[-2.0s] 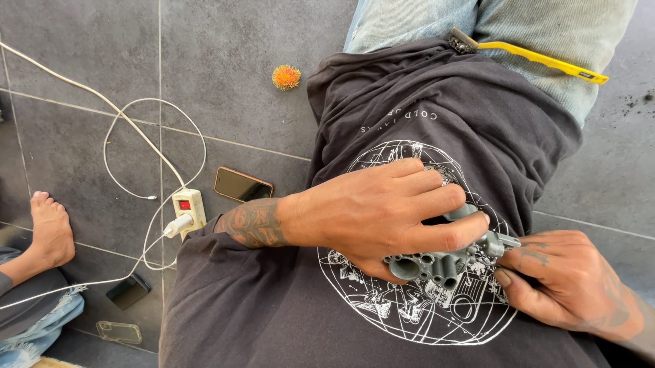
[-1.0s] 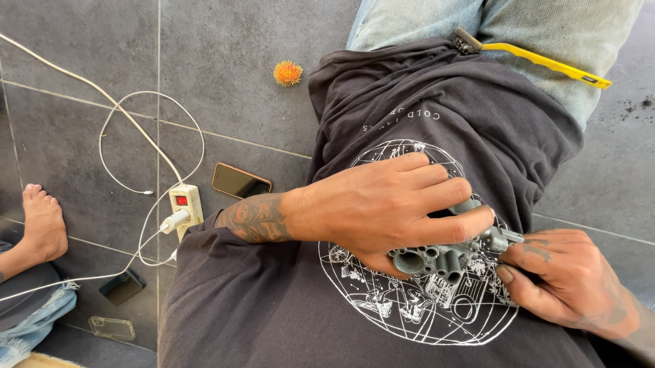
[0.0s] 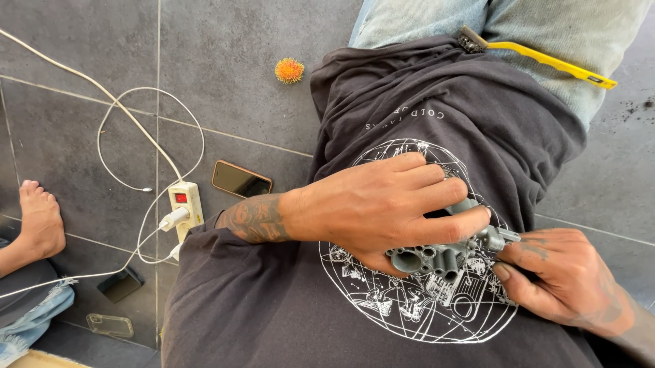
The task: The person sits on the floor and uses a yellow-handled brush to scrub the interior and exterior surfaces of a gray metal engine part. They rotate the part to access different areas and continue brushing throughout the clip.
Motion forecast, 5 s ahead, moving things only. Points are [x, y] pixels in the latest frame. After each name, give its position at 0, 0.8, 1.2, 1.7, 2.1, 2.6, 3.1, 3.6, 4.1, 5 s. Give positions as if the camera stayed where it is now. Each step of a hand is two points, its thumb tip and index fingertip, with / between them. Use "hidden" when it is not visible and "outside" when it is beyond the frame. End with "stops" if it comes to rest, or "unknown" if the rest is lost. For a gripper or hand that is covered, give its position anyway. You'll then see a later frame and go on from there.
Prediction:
gray metal engine part: [446, 247] [458, 239] [449, 241] [442, 232] [447, 235] [439, 248] [444, 240] [438, 248] [450, 232] [452, 233]
left hand: [405, 271]/[477, 217] [426, 271]/[498, 209] [410, 269]/[482, 210] [409, 261]/[470, 201] [418, 262]/[479, 203] [394, 275]/[466, 216] [411, 270]/[479, 208] [391, 271]/[463, 218] [417, 260]/[482, 203] [422, 258]/[485, 202]
right hand: [499, 263]/[515, 274] [497, 251]/[507, 259] [500, 263]/[525, 276] [484, 253]/[506, 264] [486, 251]/[499, 258] [492, 266]/[516, 279] [484, 248]/[505, 259] [489, 268]/[497, 273] [486, 247]/[486, 250] [492, 249]/[492, 252]

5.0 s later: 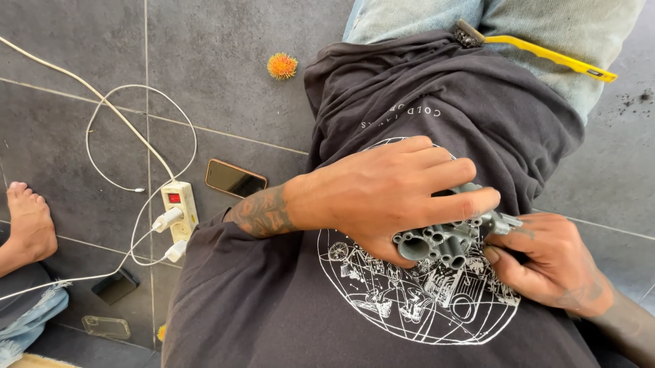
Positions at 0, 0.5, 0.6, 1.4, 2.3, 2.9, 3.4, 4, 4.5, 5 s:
gray metal engine part: [451, 234] [436, 234] [446, 234] [464, 236] [441, 217] [446, 234] [449, 237] [458, 239] [462, 241] [461, 230]
left hand: [421, 259]/[485, 203] [400, 261]/[466, 201] [408, 260]/[474, 200] [426, 261]/[506, 203] [412, 244]/[479, 177] [405, 257]/[479, 199] [414, 262]/[485, 202] [418, 257]/[498, 209] [420, 265]/[504, 215] [426, 248]/[503, 202]
right hand: [490, 248]/[490, 250] [487, 258]/[511, 269] [480, 251]/[499, 260] [492, 249]/[504, 258] [475, 230]/[475, 229] [504, 253]/[506, 260] [509, 254]/[512, 262] [515, 258]/[518, 266] [515, 259]/[519, 268] [497, 237]/[494, 238]

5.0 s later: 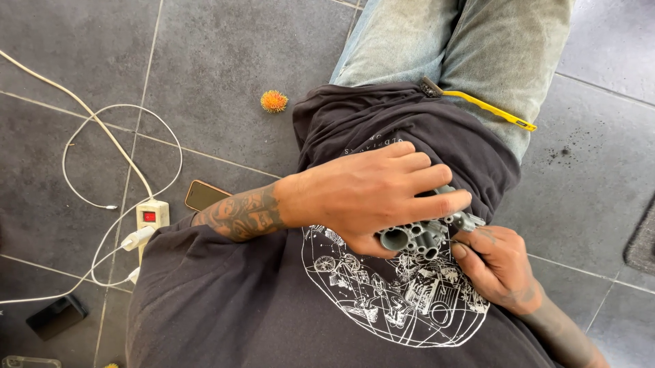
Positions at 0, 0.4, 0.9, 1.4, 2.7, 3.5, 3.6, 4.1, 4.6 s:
gray metal engine part: [428, 230] [425, 228] [424, 237] [422, 238] [422, 244] [423, 248] [423, 247] [421, 242] [419, 242]
left hand: [400, 250]/[459, 203] [397, 249]/[458, 201] [388, 259]/[454, 210] [391, 259]/[451, 210] [390, 264]/[453, 215] [392, 263]/[452, 218] [393, 261]/[452, 218] [393, 260]/[448, 213] [390, 267]/[445, 214]
right hand: [458, 247]/[455, 250] [452, 236]/[447, 244] [459, 256]/[460, 265] [460, 257]/[461, 267] [460, 264]/[464, 274] [462, 268]/[467, 277] [461, 267]/[467, 276] [460, 264]/[463, 273] [457, 265]/[461, 275]

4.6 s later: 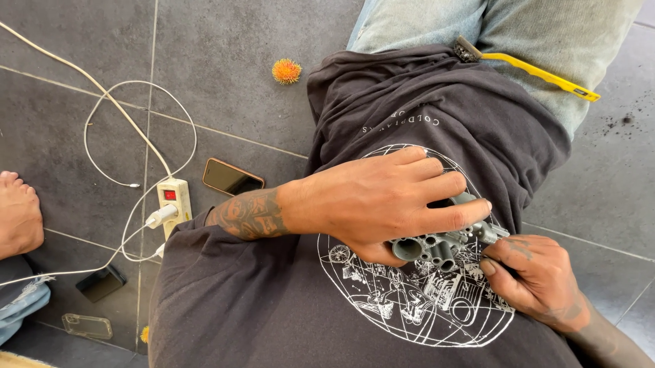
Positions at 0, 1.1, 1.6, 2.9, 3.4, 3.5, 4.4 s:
gray metal engine part: [444, 239] [446, 242] [448, 239] [438, 215] [439, 223] [439, 226] [428, 198]
left hand: [411, 263]/[478, 212] [417, 261]/[483, 213] [398, 249]/[485, 210] [401, 241]/[474, 186] [398, 243]/[477, 192] [397, 245]/[476, 194] [411, 224]/[456, 131]
right hand: [486, 258]/[491, 268] [487, 259]/[490, 268] [482, 250]/[514, 269] [478, 233]/[468, 245] [463, 230]/[499, 247] [470, 233]/[496, 251] [483, 89]/[499, 47]

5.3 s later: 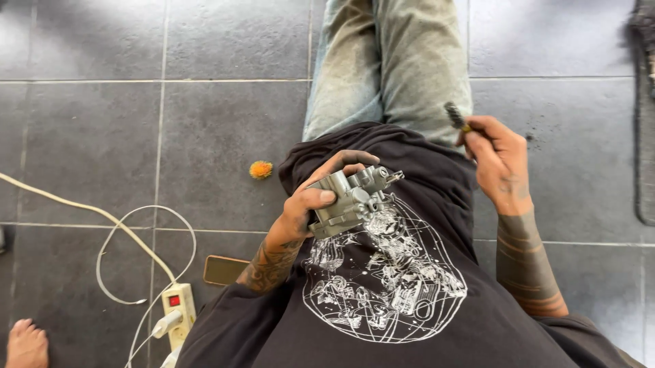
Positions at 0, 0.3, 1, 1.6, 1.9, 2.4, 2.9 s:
gray metal engine part: [350, 199] [387, 198] [392, 207] [395, 207] [392, 205] [388, 197] [385, 188]
yellow-handled wire brush: [467, 129] [484, 188] [489, 173] [469, 182] [467, 184] [457, 196] [440, 191]
left hand: [330, 198]/[376, 155] [378, 196]/[415, 171] [384, 197]/[422, 190] [391, 196]/[425, 189] [388, 194]/[423, 188] [377, 187]/[414, 179] [365, 175]/[399, 179]
right hand: [471, 131]/[459, 126] [489, 186]/[461, 182] [492, 177]/[490, 169] [475, 182]/[466, 182] [472, 186]/[471, 183] [458, 206]/[462, 193] [415, 201]/[427, 192]

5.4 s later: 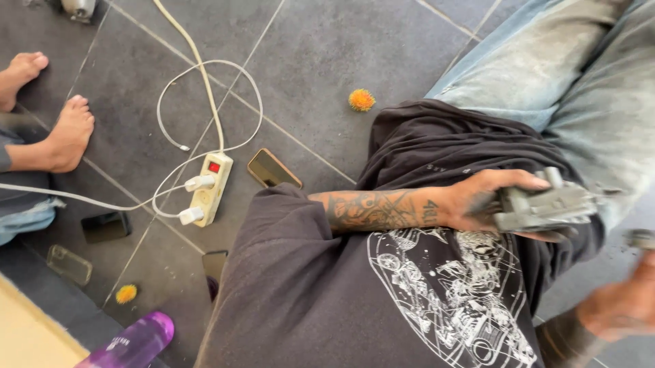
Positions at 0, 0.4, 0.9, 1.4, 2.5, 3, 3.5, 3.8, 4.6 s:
gray metal engine part: [545, 206] [530, 178] [524, 181] [525, 163] [521, 157] [528, 150] [524, 149] [522, 149] [513, 154]
yellow-handled wire brush: [644, 241] [598, 214] [586, 218] [568, 201] [593, 197] [609, 200] [592, 201] [593, 204] [546, 192]
left hand: [543, 182]/[569, 199] [529, 153]/[541, 166] [533, 147]/[530, 167] [527, 140]/[536, 161] [527, 137]/[546, 150] [530, 138]/[556, 148] unknown
right hand: [644, 258]/[650, 256] [583, 206]/[597, 211] [569, 210]/[573, 211] [544, 190]/[559, 190] [574, 187]/[584, 189] [600, 189]/[599, 188] [581, 196]/[581, 187] [578, 194]/[586, 193] [527, 180]/[543, 183]

